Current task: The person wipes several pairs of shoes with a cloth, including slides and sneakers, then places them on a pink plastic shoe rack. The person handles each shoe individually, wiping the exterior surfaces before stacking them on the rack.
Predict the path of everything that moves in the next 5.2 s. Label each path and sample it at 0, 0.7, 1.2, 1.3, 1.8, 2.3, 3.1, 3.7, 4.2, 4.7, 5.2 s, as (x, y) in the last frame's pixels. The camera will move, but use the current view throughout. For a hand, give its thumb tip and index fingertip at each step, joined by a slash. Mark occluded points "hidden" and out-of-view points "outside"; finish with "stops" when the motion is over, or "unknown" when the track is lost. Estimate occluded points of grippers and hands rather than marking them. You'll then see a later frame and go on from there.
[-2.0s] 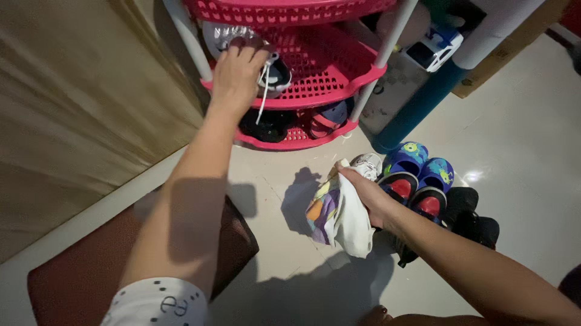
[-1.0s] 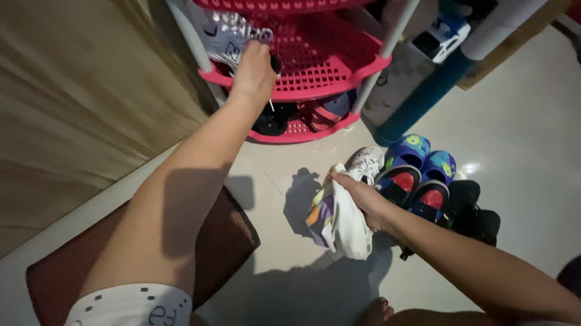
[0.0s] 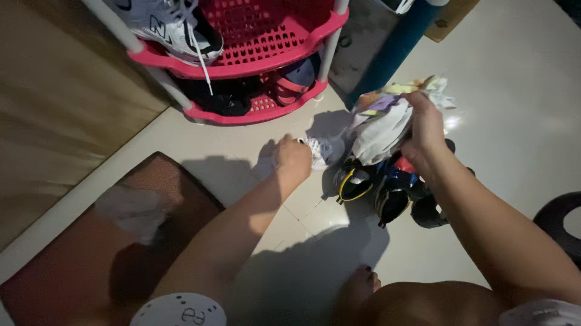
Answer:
white cloth with pastel print: (386, 122) (351, 138) (452, 32) (425, 24) (314, 53) (270, 80) (358, 50) (351, 48) (311, 99) (270, 97) (259, 89)
white New Balance sneaker: (320, 151) (304, 164) (281, 90) (273, 89) (194, 103) (195, 104) (211, 96) (234, 76) (180, 87) (163, 136) (216, 127)
left hand: (303, 160)/(300, 155) (304, 160)/(295, 158) (245, 98)/(278, 103) (235, 95)/(270, 102) (235, 114)/(239, 123) (252, 126)/(260, 128) (197, 110)/(223, 107) (205, 106)/(223, 105) (208, 107)/(207, 101) (191, 89)/(206, 106) (271, 152)/(252, 147)
right hand: (407, 96)/(397, 94) (360, 108)/(356, 105) (419, 38)/(434, 28) (388, 63)/(393, 51) (322, 85)/(310, 55) (286, 93)/(263, 63) (351, 51)/(355, 19) (331, 47)/(357, 4) (299, 100)/(310, 66) (308, 107)/(310, 85) (276, 120)/(265, 73)

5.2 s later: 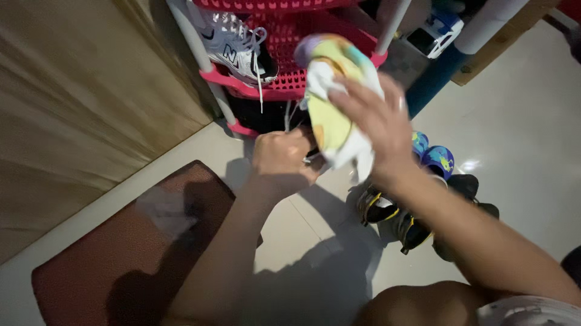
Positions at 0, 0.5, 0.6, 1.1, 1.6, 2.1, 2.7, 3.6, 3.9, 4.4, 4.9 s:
white cloth with pastel print: (336, 104) (379, 100) (374, 88) (353, 107) (372, 122) (327, 117) (332, 119) (385, 117) (340, 131) (383, 127) (403, 124)
white New Balance sneaker: (307, 127) (287, 137) (293, 143) (287, 147) (284, 127) (295, 115) (282, 80) (294, 102) (303, 125) (338, 115) (324, 118)
left hand: (325, 160)/(308, 155) (266, 130)/(274, 124) (263, 133)/(278, 122) (254, 137)/(274, 123) (252, 118)/(266, 118) (287, 93)/(301, 88) (273, 83)/(287, 80) (269, 93)/(286, 90) (291, 104)/(315, 105) (330, 154)/(318, 95) (313, 136)/(310, 117)
right hand: (344, 130)/(344, 92) (388, 113)/(381, 89) (371, 111)/(374, 81) (341, 121)/(347, 83) (374, 124)/(358, 109) (319, 166)/(314, 129) (341, 155)/(329, 135) (370, 130)/(378, 101) (332, 160)/(335, 126) (368, 103)/(376, 93) (408, 102)/(410, 95)

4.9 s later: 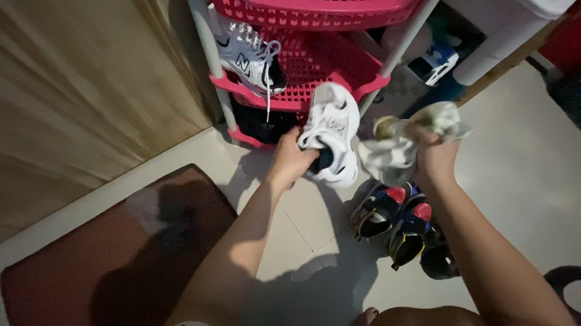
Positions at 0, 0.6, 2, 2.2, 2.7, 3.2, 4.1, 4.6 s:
white cloth with pastel print: (404, 145) (337, 187) (346, 188) (346, 198) (342, 225) (339, 243) (513, 186) (503, 181)
white New Balance sneaker: (330, 134) (322, 99) (305, 40) (266, 38) (269, 34) (288, 53) stops
red, blue and black high-top sneaker: (377, 210) (377, 210) (377, 210) (377, 210) (377, 210) (377, 210) (377, 210) (451, 210)
left hand: (316, 150)/(314, 132) (330, 126)/(305, 103) (328, 62)/(328, 64) (304, 51)/(302, 53) (303, 51)/(304, 53) (354, 128)/(343, 130) (404, 208)/(401, 210) (383, 201)/(383, 212)
right hand: (411, 124)/(412, 118) (349, 137)/(332, 144) (361, 143)/(344, 150) (360, 155)/(346, 162) (343, 185)/(333, 191) (341, 209)/(335, 214) (517, 176)/(516, 171) (506, 173)/(506, 169)

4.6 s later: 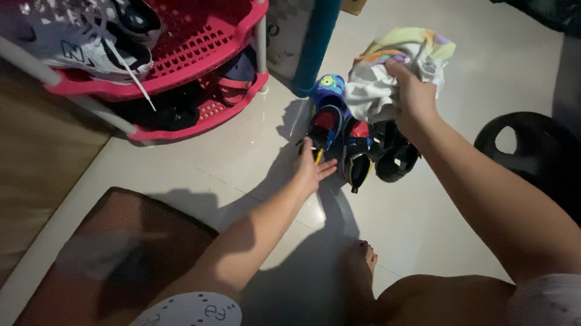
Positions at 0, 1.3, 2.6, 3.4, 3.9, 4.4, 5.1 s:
white cloth with pastel print: (392, 72) (322, 112) (331, 51) (325, 54) (323, 58) (305, 55) (277, 52)
red, blue and black high-top sneaker: (323, 133) (263, 134) (223, 71) (203, 65) (208, 74) (201, 83) (136, 72)
left hand: (310, 141)/(317, 150) (257, 140)/(259, 140) (226, 117)/(241, 116) (194, 97)/(188, 94) (192, 91)/(207, 88) (172, 90)/(199, 77) (188, 101)/(183, 84)
right hand: (390, 63)/(393, 58) (314, 115)/(319, 112) (300, 41)/(303, 26) (282, 44)/(302, 28) (280, 47)/(298, 29) (273, 48)/(291, 32) (263, 29)/(267, 17)

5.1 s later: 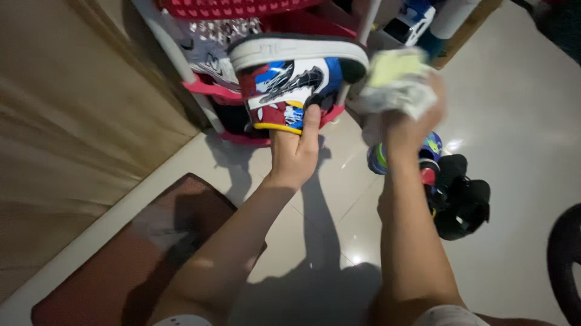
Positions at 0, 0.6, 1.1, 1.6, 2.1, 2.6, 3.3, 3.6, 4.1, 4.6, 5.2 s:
white cloth with pastel print: (397, 89) (390, 81) (374, 92) (373, 103) (337, 148) (335, 147) (354, 96) (322, 92) (341, 102) (327, 79) (339, 93)
red, blue and black high-top sneaker: (295, 81) (292, 94) (305, 89) (312, 77) (307, 78) (311, 87) (294, 110) (279, 94) (287, 98) (285, 78) (293, 71)
left hand: (312, 110)/(305, 96) (263, 96)/(273, 89) (261, 96)/(272, 93) (279, 92)/(293, 86) (278, 97)/(292, 89) (273, 94)/(286, 87) (300, 112)/(310, 113) (287, 97)/(297, 94) (307, 104)/(305, 97) (314, 112)/(307, 112) (312, 112)/(299, 126)
right hand: (393, 70)/(396, 61) (390, 77)/(403, 55) (364, 86)/(377, 68) (371, 98)/(387, 86) (328, 135)/(336, 124) (344, 130)/(350, 119) (361, 96)/(393, 83) (305, 122)/(335, 79) (339, 105)/(353, 87) (333, 115)/(329, 78) (344, 119)/(338, 82)

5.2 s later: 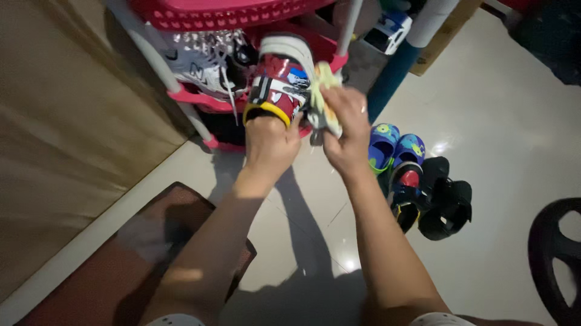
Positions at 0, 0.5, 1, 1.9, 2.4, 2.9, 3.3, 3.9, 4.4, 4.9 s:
white cloth with pastel print: (324, 101) (317, 92) (327, 152) (296, 92) (299, 100) (293, 109) (277, 122) (341, 94) (309, 150) (307, 148)
red, blue and black high-top sneaker: (280, 81) (270, 75) (339, 109) (279, 136) (286, 79) (275, 86) (278, 90) (268, 97) (274, 78) (282, 47)
left hand: (300, 120)/(288, 134) (292, 111)/(281, 116) (327, 144)/(321, 117) (280, 100)/(273, 86) (265, 93)/(262, 85) (246, 81)/(241, 77) (245, 80)/(239, 74) (241, 81)/(236, 74) (239, 80)/(237, 74) (254, 91)/(254, 88)
right hand: (330, 126)/(322, 91) (321, 129)/(320, 93) (349, 116)/(330, 107) (319, 131)/(314, 102) (293, 147)/(281, 115) (289, 144)/(286, 114) (275, 155)/(267, 127) (334, 120)/(325, 93) (317, 134)/(313, 107) (327, 126)/(314, 92)

